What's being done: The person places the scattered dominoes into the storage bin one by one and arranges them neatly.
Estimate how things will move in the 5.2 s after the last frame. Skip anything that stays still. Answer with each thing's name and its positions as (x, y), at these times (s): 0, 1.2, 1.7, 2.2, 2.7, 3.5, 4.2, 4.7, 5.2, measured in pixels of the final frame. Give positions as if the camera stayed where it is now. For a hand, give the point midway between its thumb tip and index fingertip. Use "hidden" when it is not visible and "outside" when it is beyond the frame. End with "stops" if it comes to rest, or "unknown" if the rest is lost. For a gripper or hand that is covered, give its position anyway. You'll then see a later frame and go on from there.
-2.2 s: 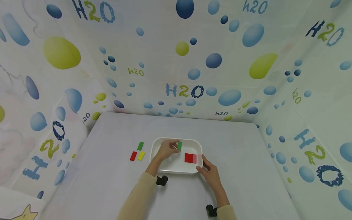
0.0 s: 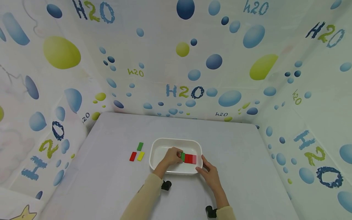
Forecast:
left hand: (178, 157) (177, 153) (166, 140) (132, 136) (121, 147) (127, 154) (129, 156) stops

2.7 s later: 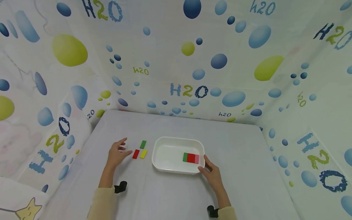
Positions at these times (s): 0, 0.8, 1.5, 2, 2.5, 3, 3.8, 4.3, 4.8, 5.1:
red domino: (136, 154) (136, 154) (136, 154) (136, 154) (136, 153) (136, 152) (134, 149) (142, 140) (158, 138) (165, 140)
left hand: (125, 145) (131, 152) (132, 153) (132, 154) (133, 154) (132, 153) (130, 150) (138, 140) (153, 139) (160, 140)

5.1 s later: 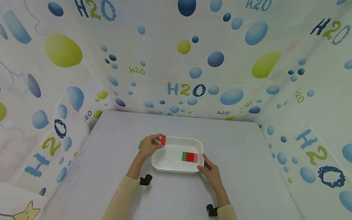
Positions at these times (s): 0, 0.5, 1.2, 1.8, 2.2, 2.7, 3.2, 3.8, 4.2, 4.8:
red domino: (163, 140) (173, 144) (177, 149) (179, 153) (180, 155) (180, 155) stops
left hand: (158, 140) (168, 144) (172, 149) (174, 153) (175, 154) (176, 154) (176, 155) (175, 155) (158, 137) (130, 132)

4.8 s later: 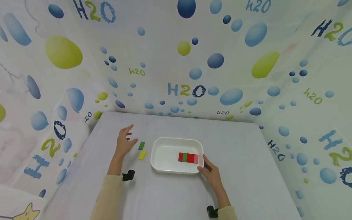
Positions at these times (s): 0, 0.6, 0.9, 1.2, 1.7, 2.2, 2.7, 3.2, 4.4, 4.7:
green domino: (141, 145) (141, 145) (141, 145) (141, 145) (141, 145) (141, 145) (141, 146) (141, 146) (136, 143) (135, 142)
left hand: (131, 132) (128, 140) (130, 142) (132, 144) (135, 145) (136, 144) (138, 146) (136, 146) (132, 143) (130, 142)

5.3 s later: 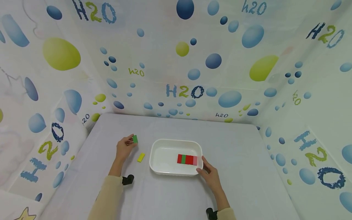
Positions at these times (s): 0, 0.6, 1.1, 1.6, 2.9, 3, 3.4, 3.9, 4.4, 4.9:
green domino: (135, 139) (145, 135) (153, 135) (164, 141) (173, 156) (173, 156) (174, 157) stops
left hand: (131, 139) (141, 134) (149, 135) (160, 141) (169, 155) (170, 156) (170, 156) (172, 158) (172, 159) (173, 156)

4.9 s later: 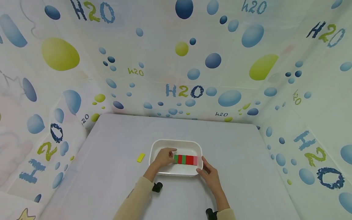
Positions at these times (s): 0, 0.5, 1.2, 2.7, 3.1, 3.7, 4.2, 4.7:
left hand: (172, 156) (169, 147) (140, 138) (136, 155) (137, 157) stops

